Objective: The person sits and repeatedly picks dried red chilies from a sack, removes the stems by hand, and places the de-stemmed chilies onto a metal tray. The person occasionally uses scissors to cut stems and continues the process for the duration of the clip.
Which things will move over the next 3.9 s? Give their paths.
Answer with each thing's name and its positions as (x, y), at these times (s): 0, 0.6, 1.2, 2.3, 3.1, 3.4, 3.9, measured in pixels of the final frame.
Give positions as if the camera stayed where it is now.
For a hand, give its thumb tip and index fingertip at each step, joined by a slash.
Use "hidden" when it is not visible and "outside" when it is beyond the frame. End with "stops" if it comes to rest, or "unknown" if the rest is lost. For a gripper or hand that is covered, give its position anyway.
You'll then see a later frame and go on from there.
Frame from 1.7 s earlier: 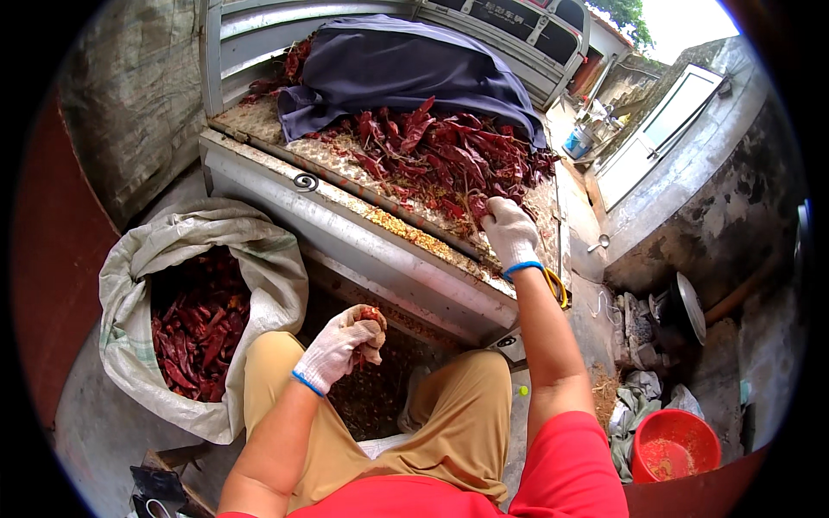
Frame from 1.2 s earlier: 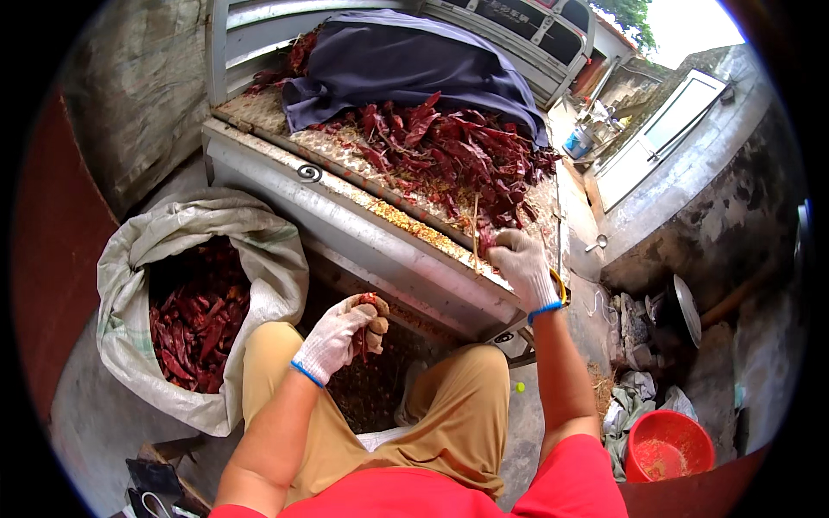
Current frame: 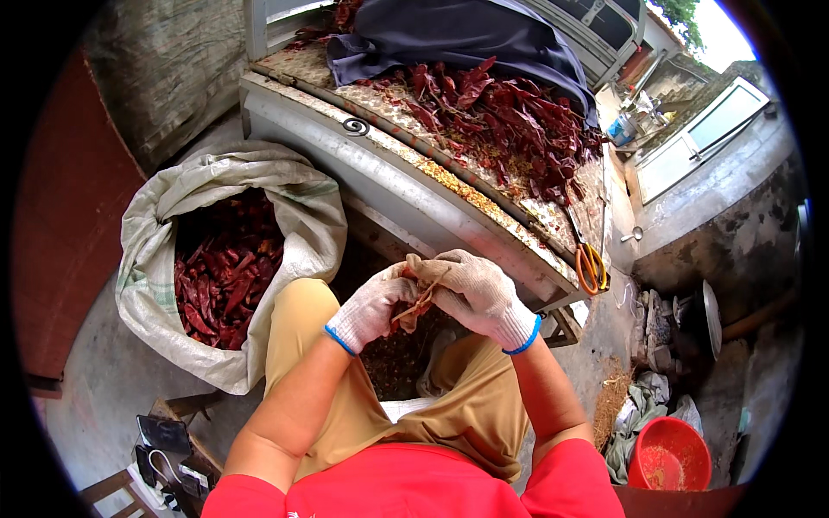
left hand: (418, 294)/(427, 284) (424, 297)/(431, 302) (422, 292)/(429, 293) (414, 295)/(420, 283) (413, 283)/(421, 269) (412, 280)/(419, 272) (388, 263)/(402, 257)
right hand: (434, 292)/(415, 262) (437, 301)/(428, 287) (436, 272)/(423, 268) (507, 180)/(515, 180) (434, 295)/(440, 286) (527, 193)/(537, 197) (535, 190)/(543, 189)

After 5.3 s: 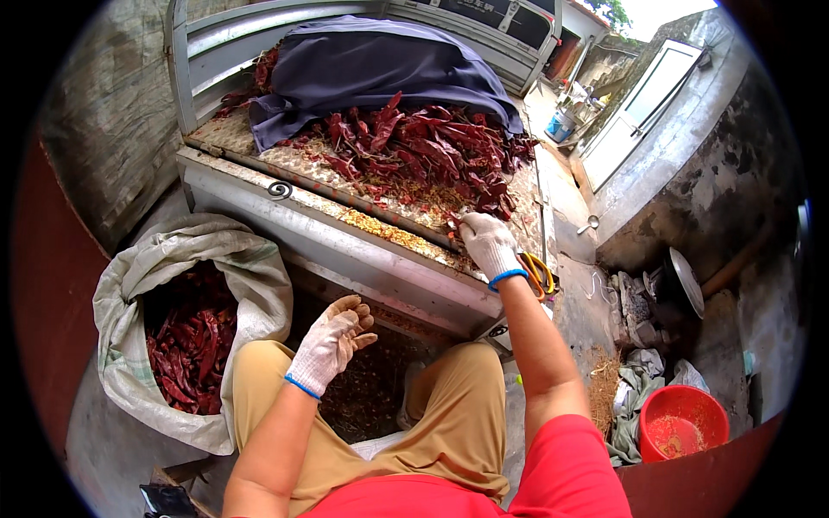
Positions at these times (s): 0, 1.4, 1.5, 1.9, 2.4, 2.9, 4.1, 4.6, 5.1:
small dried red chili: (456, 227) (352, 355) (355, 356) hidden hidden hidden hidden hidden hidden
dried red chili: hidden (490, 221) (461, 241) (375, 324) (368, 338) (366, 364) hidden hidden hidden
dried red chili: hidden hidden hidden hidden hidden hidden (490, 209) (491, 208) (445, 276)
left hand: (347, 314)/(352, 302) (363, 323)/(374, 311) (359, 321)/(372, 312) (365, 322)/(377, 315) (364, 323)/(385, 322) (374, 335)/(391, 334) (383, 343)/(382, 334) (373, 337)/(371, 331) (363, 322)/(369, 324)
right hand: (462, 228)/(463, 222) (517, 232)/(516, 222) (481, 263)/(481, 250) (376, 372)/(365, 362) (396, 316)/(390, 302) (388, 327)/(382, 319) (474, 250)/(473, 244) (498, 213)/(491, 203) (452, 264)/(442, 254)

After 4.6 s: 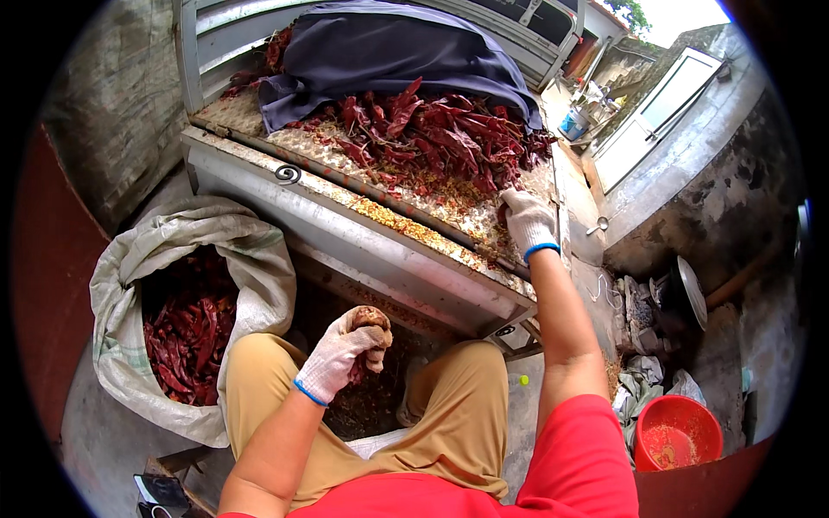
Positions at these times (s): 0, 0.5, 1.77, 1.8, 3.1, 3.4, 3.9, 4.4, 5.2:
dried red chili: (505, 203) (458, 273) (374, 321) (373, 322) (358, 327) (371, 327) hidden hidden hidden
dried red chili: hidden (472, 238) (461, 249) (461, 249) (461, 249) (461, 249) (461, 249) (429, 274) (355, 328)
left hand: (379, 333)/(377, 327) (368, 318)/(374, 319) (365, 312)/(378, 309) (365, 312)/(377, 309) (374, 334)/(376, 328) (377, 331)/(378, 326) (372, 331)/(367, 323) (364, 321)/(370, 315) (364, 331)/(377, 315)
right hand: (511, 208)/(504, 198) (465, 260)/(455, 249) (378, 353)/(375, 339) (377, 352)/(374, 339) (376, 308)/(369, 313) (389, 296)/(377, 297) (477, 254)/(474, 235) (448, 290)/(447, 275) (381, 315)/(376, 304)

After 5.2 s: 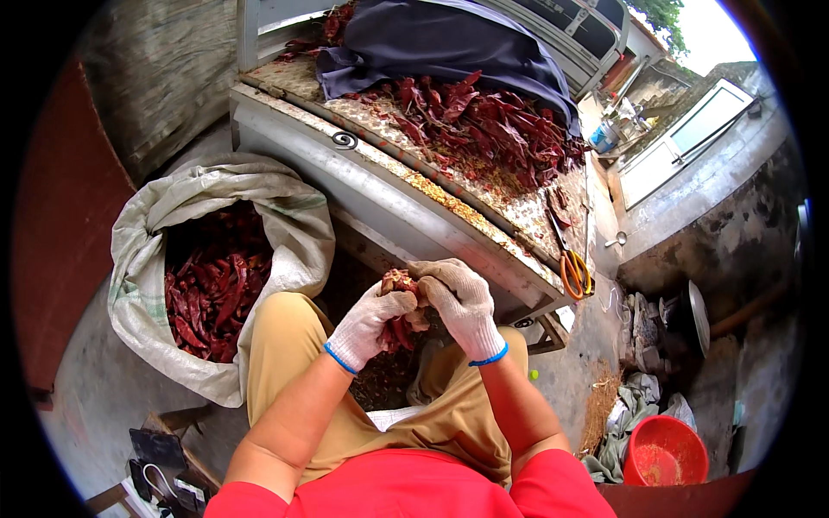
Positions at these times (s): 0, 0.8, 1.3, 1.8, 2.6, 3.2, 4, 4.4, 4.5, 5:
bunch of dried red chilies: (398, 312) (394, 308) (391, 311) (395, 311) (424, 314) (490, 325) (451, 312) (430, 307) (424, 307) (412, 303)
dried red chili: (560, 210) (560, 210) (560, 210) (560, 210) hidden hidden (550, 197) (533, 231) (490, 267) (430, 310)
left hand: (407, 299)/(418, 287) (405, 298)/(408, 289) (404, 300)/(406, 289) (401, 303)/(408, 293) (443, 312)/(446, 305) (502, 341)/(503, 327) (468, 322)/(465, 314) (440, 294)/(450, 285) (432, 291)/(445, 284) (420, 288)/(427, 279)
right hand: (427, 285)/(423, 274) (433, 270)/(417, 271) (555, 233)/(556, 219) (568, 226)/(568, 218) (560, 221)/(563, 215) (558, 211)/(558, 209) (550, 199)/(550, 198) (544, 243)/(540, 235) (500, 285)/(498, 275) (506, 265)/(500, 258)

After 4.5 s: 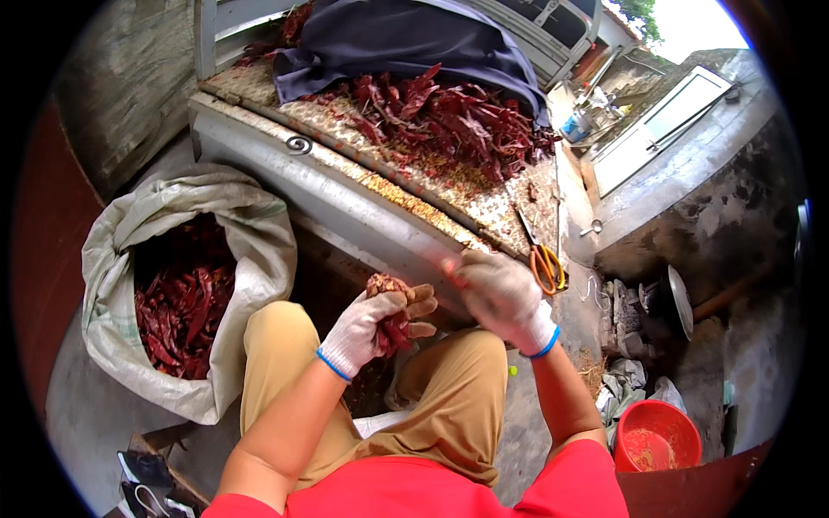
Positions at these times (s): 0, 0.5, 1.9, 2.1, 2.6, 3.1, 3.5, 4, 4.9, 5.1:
bunch of dried red chilies: (390, 313) (378, 309) (326, 284) (237, 262) hidden hidden hidden hidden hidden hidden
dried red chili: (452, 271) (392, 318) (344, 287) (254, 263) hidden hidden hidden hidden hidden hidden
long dried red chili: hidden hidden hidden hidden (507, 196) (394, 283) (384, 329) (391, 313) (366, 327) (364, 326)
left hand: (397, 296)/(410, 288) (385, 293)/(393, 283) (320, 260)/(326, 249) (230, 247)/(234, 239) (199, 247)/(180, 233) (407, 284)/(399, 255) (396, 303)/(400, 287) (404, 319)/(410, 304) (387, 306)/(381, 298) (384, 300)/(380, 295)
right hand: (468, 287)/(466, 277) (473, 265)/(467, 258) (450, 163)/(464, 129) (472, 144)/(477, 116) (506, 191)/(502, 185) (395, 301)/(381, 312) (411, 295)/(411, 280) (408, 294)/(401, 293) (473, 190)/(489, 192) (504, 173)/(503, 181)

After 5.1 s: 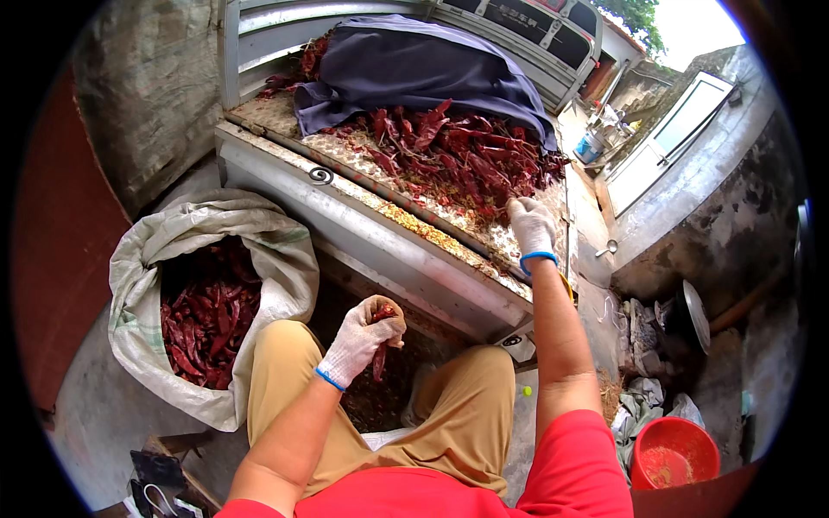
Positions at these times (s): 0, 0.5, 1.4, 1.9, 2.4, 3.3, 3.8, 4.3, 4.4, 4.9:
long dried red chili: (381, 343) (380, 339) (381, 344) (384, 339) (381, 345) (380, 333) (374, 356) (377, 363) (379, 363) (377, 356)
short dried red chili: (505, 215) (484, 243) (402, 263) (405, 318) (392, 322) (388, 325) (388, 326) (395, 329) (398, 326) (378, 319)
left hand: (400, 320)/(396, 315) (393, 314)/(391, 310) (395, 320)/(399, 304) (394, 314)/(395, 301) (397, 321)/(399, 306) (404, 327)/(406, 309) (400, 327)/(402, 323) (406, 331)/(406, 327) (405, 329)/(406, 324) (378, 306)/(385, 304)
right hand: (512, 198)/(512, 206) (516, 223)/(505, 230) (426, 293)/(420, 289) (429, 313)/(424, 318) (404, 310)/(402, 300) (398, 305)/(398, 306) (400, 297)/(394, 311) (402, 302)/(399, 309) (402, 298)/(398, 304) (409, 325)/(411, 309)

